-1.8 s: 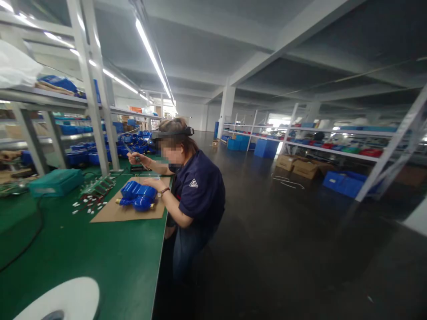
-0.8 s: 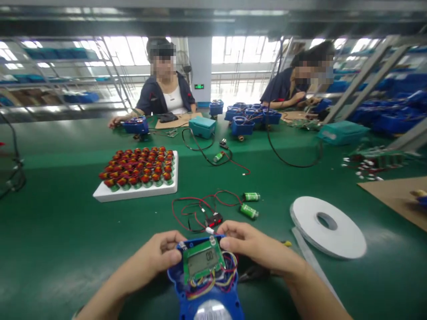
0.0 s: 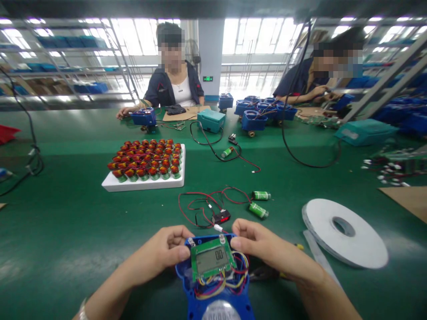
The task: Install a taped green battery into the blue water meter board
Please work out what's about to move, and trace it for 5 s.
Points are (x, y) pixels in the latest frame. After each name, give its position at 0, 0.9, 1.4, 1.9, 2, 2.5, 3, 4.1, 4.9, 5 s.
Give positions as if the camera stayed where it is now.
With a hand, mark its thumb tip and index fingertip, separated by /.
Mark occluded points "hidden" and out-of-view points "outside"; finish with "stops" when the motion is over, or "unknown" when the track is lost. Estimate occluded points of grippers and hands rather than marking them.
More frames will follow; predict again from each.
left hand: (192, 251)/(193, 250) (190, 251)/(195, 251) (177, 222)/(194, 247) (170, 207)/(171, 215) (170, 208)/(171, 215) stops
right hand: (230, 242)/(239, 243) (229, 240)/(239, 246) (244, 205)/(239, 227) (266, 192)/(262, 206) stops

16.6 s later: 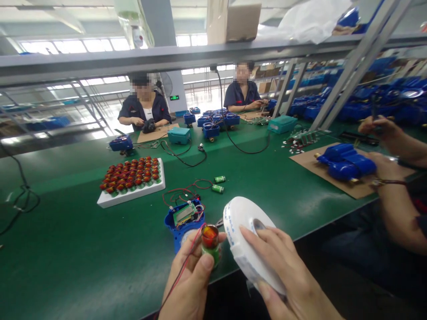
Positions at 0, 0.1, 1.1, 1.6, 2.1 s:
white foam tape roll: (254, 240) (251, 240) (245, 241) (250, 241) (258, 243)
green battery with amber cap and leads: (211, 244) (208, 244) (207, 247) (213, 246) (218, 258)
left hand: (209, 251)/(208, 231) (208, 251)/(204, 231) (203, 257)/(209, 236) (208, 258)/(214, 234) (222, 273)/(215, 249)
right hand: (265, 274)/(244, 234) (264, 275)/(242, 235) (260, 286)/(224, 236) (263, 287)/(227, 237) (266, 291)/(229, 241)

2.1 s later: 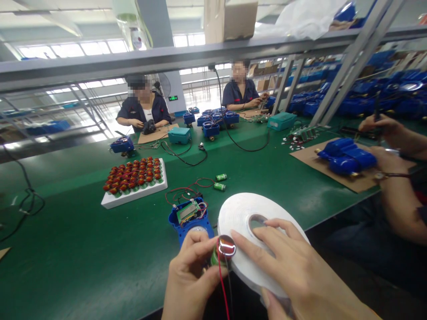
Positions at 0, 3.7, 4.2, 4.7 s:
white foam tape roll: (262, 236) (275, 201) stops
green circuit board with LCD: (189, 212) (186, 203) (204, 233) (212, 248)
left hand: (228, 265)/(220, 243) (174, 201)/(174, 200) (191, 245)/(200, 234) (164, 242)/(174, 234)

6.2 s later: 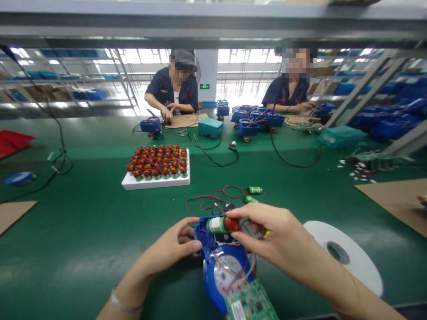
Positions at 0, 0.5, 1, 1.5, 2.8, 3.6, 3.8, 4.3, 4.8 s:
green battery with amber cap and leads: (222, 225) (203, 231) (202, 233) (200, 231) (200, 235) (200, 235) (200, 235) (200, 235) hidden
left hand: (202, 244)/(202, 222) (204, 251)/(208, 224) (204, 251)/(208, 218) (203, 251)/(210, 218) (195, 232)/(201, 220) (190, 211)/(183, 217) (189, 210)/(184, 215) (210, 201)/(203, 211) (219, 202)/(214, 203)
right hand: (238, 230)/(227, 220) (217, 231)/(202, 226) (208, 238)/(201, 234) (204, 235)/(204, 233) (292, 222)/(286, 219) (294, 269)/(282, 267) (290, 263)/(277, 259) (246, 225)/(246, 220) (217, 214)/(222, 217)

